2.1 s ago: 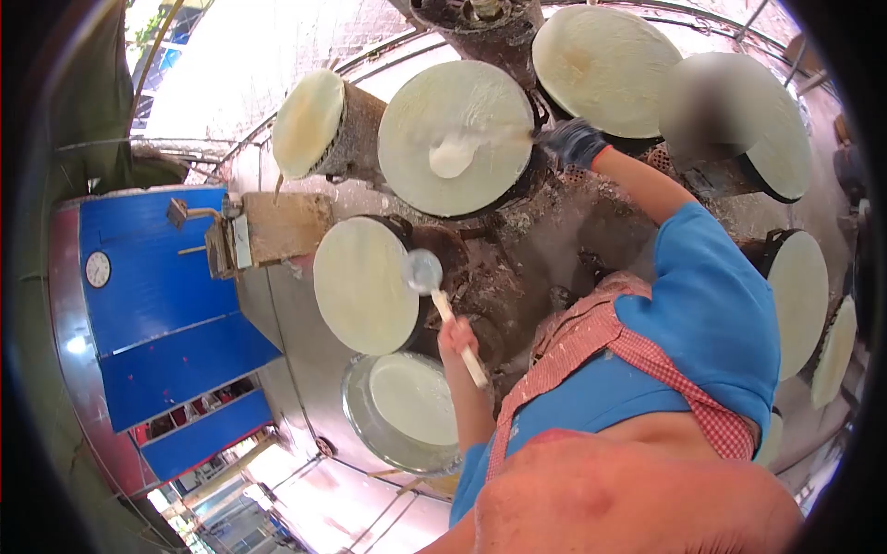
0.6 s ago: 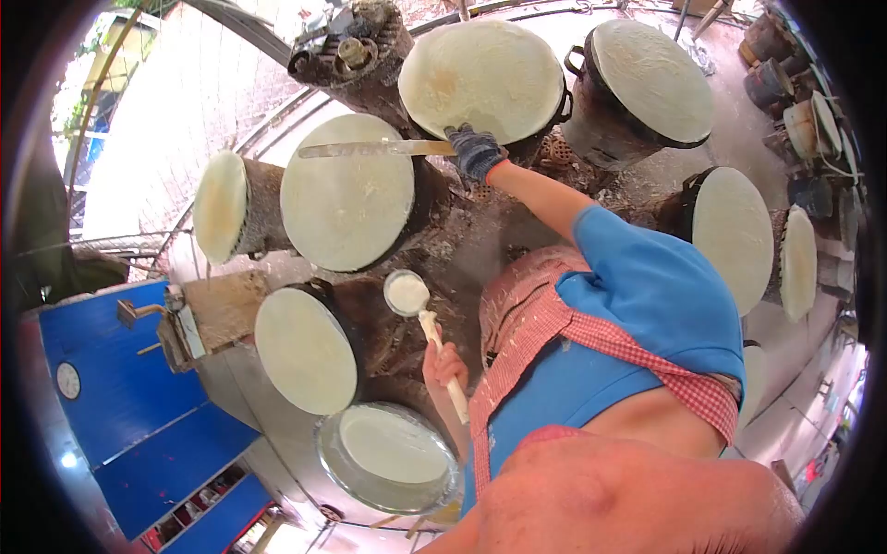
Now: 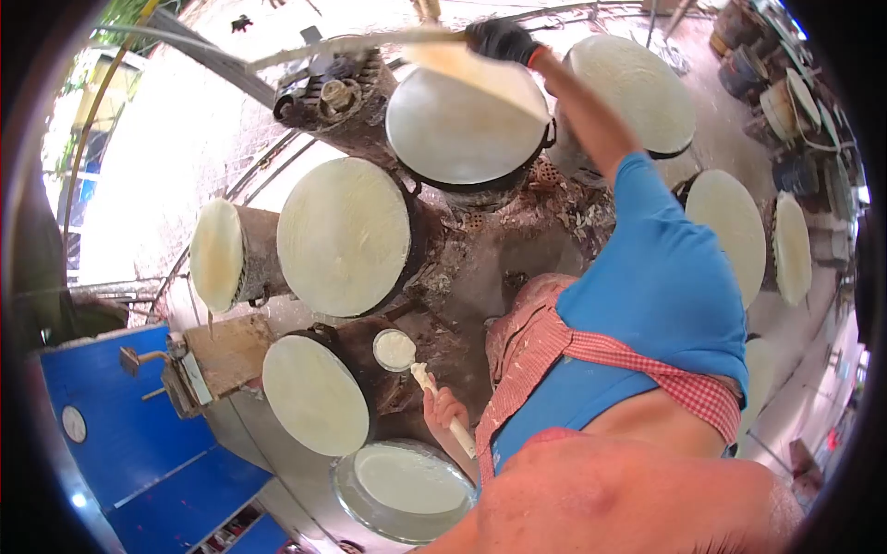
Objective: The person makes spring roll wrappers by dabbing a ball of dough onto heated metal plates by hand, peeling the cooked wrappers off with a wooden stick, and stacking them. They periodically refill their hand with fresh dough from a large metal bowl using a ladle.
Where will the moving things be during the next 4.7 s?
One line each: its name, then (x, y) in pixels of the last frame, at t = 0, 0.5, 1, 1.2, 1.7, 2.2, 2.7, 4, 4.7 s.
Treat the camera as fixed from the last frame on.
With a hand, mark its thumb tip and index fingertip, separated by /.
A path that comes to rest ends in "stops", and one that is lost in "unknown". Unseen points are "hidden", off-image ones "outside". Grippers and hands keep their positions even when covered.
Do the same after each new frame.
metal ladle with white handle: (423, 379) (401, 418) (382, 451) (360, 438) (371, 445) (422, 502) (424, 508) (447, 330) (428, 96)
long flat wooden stick: (371, 42) (262, 118) (205, 178) (191, 196) (206, 236) (348, 464) (410, 480) (525, 295) (514, 80)
thin round spring roll wrapper: (474, 72) (272, 189) (188, 272) (202, 259) (217, 256) stops

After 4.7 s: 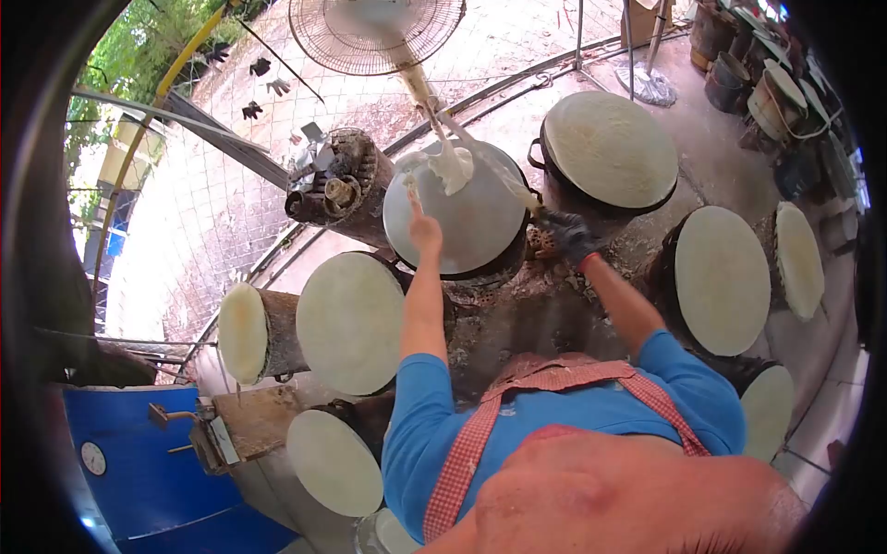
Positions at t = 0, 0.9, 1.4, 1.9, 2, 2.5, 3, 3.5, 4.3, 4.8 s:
metal ladle with white handle: (416, 191) (365, 316) (295, 413) (317, 349) (280, 321) (411, 359) (445, 400) (445, 423) (438, 450) (453, 425)
long flat wooden stick: (492, 163) (509, 177) (455, 194) (459, 206) (461, 155) (435, 205) (456, 223) (506, 223) (490, 253) (485, 270)
left hand: (426, 216)/(408, 193) (389, 326)/(367, 315) (313, 427)/(253, 437) (366, 369)/(238, 344) (351, 333)/(261, 294) (439, 380)/(422, 371) (473, 415)/(465, 412) (467, 434)/(465, 436) (454, 474)/(447, 452) (469, 450)/(462, 431)
right hand: (542, 220)/(538, 215) (518, 209)/(518, 207) (503, 202)/(506, 209) (509, 193)/(505, 194) (502, 174)/(500, 177) (499, 179)/(492, 179) (514, 172)/(509, 175) (567, 164)/(558, 165) (517, 301)/(511, 295) (530, 273)/(530, 265)

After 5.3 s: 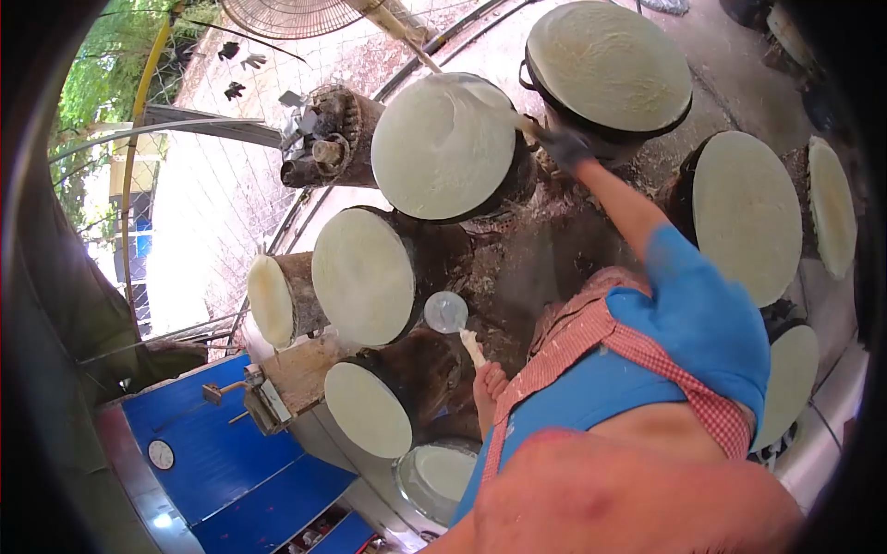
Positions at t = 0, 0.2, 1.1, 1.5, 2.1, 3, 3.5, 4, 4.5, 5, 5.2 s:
metal ladle with white handle: (470, 343) (469, 345) (434, 329) (410, 241) (461, 272) (482, 205) (509, 194) (617, 211) (668, 233) (621, 281) (607, 310)
long flat wooden stick: (499, 108) (464, 79) (475, 146) (522, 135) (479, 201) (500, 48) hidden hidden hidden (780, 334) (740, 364)
thin round spring roll wrapper: (610, 66) (610, 66) (610, 66) (610, 66) (610, 66) (609, 65) (665, 14) (815, 108) (815, 204) hidden hidden
left hand: (488, 361)/(485, 370) (492, 366)/(482, 353) (442, 343)/(441, 328) (427, 241)/(423, 254) (459, 277)/(464, 269) (474, 219)/(461, 231) (498, 209)/(490, 215) (607, 227)/(594, 238) (656, 247)/(653, 260) (609, 290)/(598, 302) (595, 317)/(582, 329)
right hand: (531, 141)/(535, 135) (501, 116)/(508, 117) (520, 152)/(522, 149) (558, 169)/(555, 162) (563, 253)/(565, 229) (572, 95)/(578, 90) outside unknown

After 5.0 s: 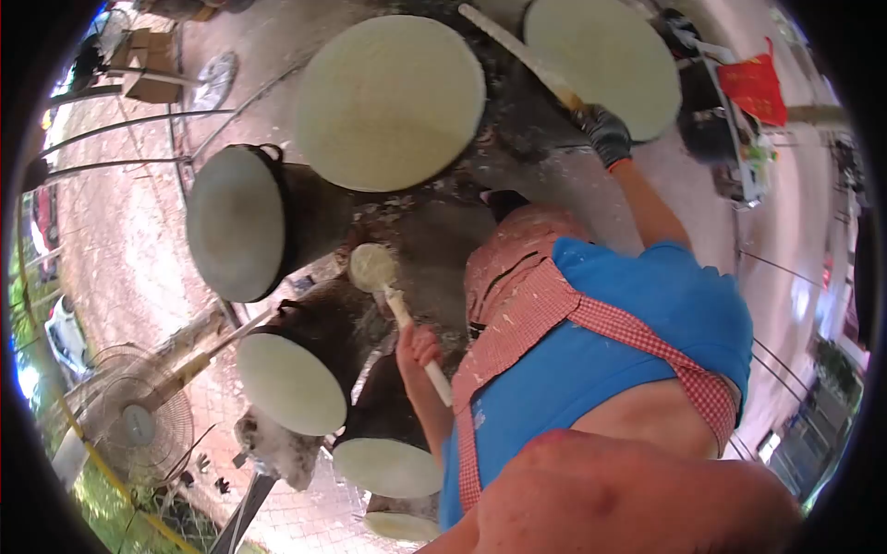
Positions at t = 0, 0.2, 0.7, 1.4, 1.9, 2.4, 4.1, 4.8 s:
metal ladle with white handle: (399, 307) (425, 327) (480, 331) (501, 379) (500, 373) (444, 362) hidden (344, 200)
long flat wooden stick: (527, 58) (551, 130) (552, 171) (384, 85) (399, 207) (365, 251) hidden outside
thin round spring roll wrapper: (388, 102) (388, 102) (388, 102) (388, 102) (385, 104) (380, 106) outside outside
left hand: (406, 321)/(411, 340) (430, 339)/(434, 359) (483, 340)/(493, 352) (508, 386)/(507, 373) (509, 379)/(505, 370) (455, 369)/(456, 366) unknown
right hand: (578, 114)/(587, 111) (610, 183)/(617, 166) (629, 188)/(625, 166) (430, 105)/(421, 93) (434, 125)/(424, 121) (421, 179)/(414, 172) outside outside

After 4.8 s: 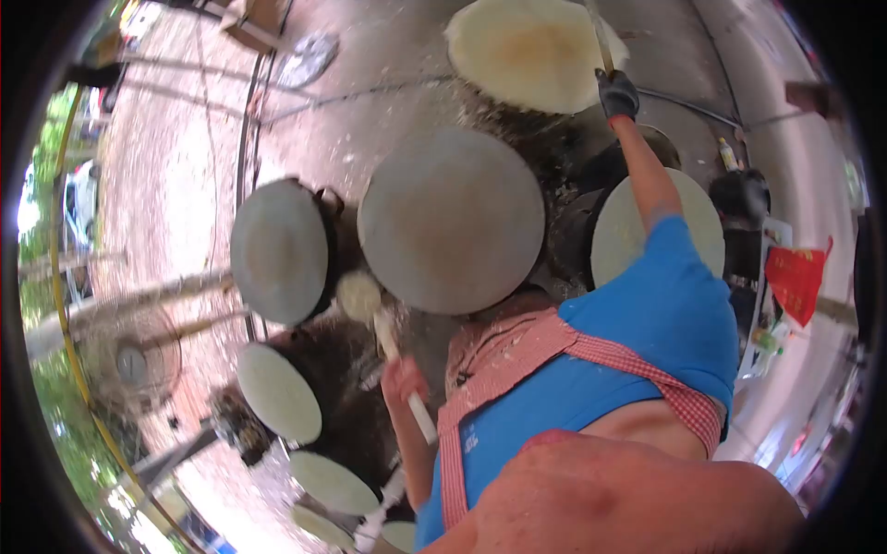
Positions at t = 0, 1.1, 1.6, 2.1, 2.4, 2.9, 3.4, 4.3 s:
metal ladle with white handle: (385, 337) (393, 212) (372, 232) (358, 382) (437, 530) (564, 530) (572, 511) outside
long flat wooden stick: (600, 35) (421, 196) (392, 210) (329, 360) (408, 535) (515, 544) (541, 530) outside
narrow torn strip of wrapper: hidden (346, 195) (281, 309) outside (579, 507) (615, 471) (592, 473) outside
left hand: (393, 357)/(395, 348) (341, 195)/(343, 194) (272, 310)/(263, 311) outside (483, 541)/(471, 541) (565, 525)/(569, 523) (570, 509)/(573, 508) outside
right hand: (598, 70)/(610, 78) (431, 273)/(430, 272) (414, 292)/(419, 290) (437, 378)/(439, 368) (478, 509)/(477, 499) (510, 539)/(501, 535) (521, 532)/(512, 529) outside

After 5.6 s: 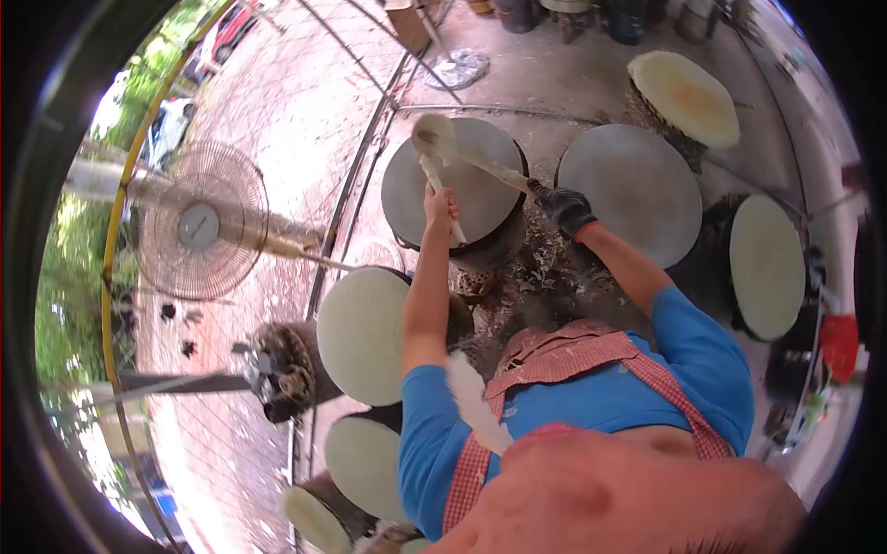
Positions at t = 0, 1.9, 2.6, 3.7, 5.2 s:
metal ladle with white handle: (434, 177) (408, 334) (420, 354) (409, 388) (430, 352)
long flat wooden stick: (488, 166) (463, 125) (451, 190) (507, 216) (486, 140)
narrow torn strip of wrapper: (474, 402) (491, 341) (516, 365) (527, 437) (490, 432)
left hand: (446, 191)/(437, 181) (434, 350)/(428, 348) (444, 365)/(436, 363) (422, 405)/(421, 403) (440, 388)/(440, 393)
right hand: (545, 204)/(542, 186) (509, 163)/(508, 161) (505, 161)/(493, 158) (506, 271)/(503, 266) (509, 170)/(513, 170)

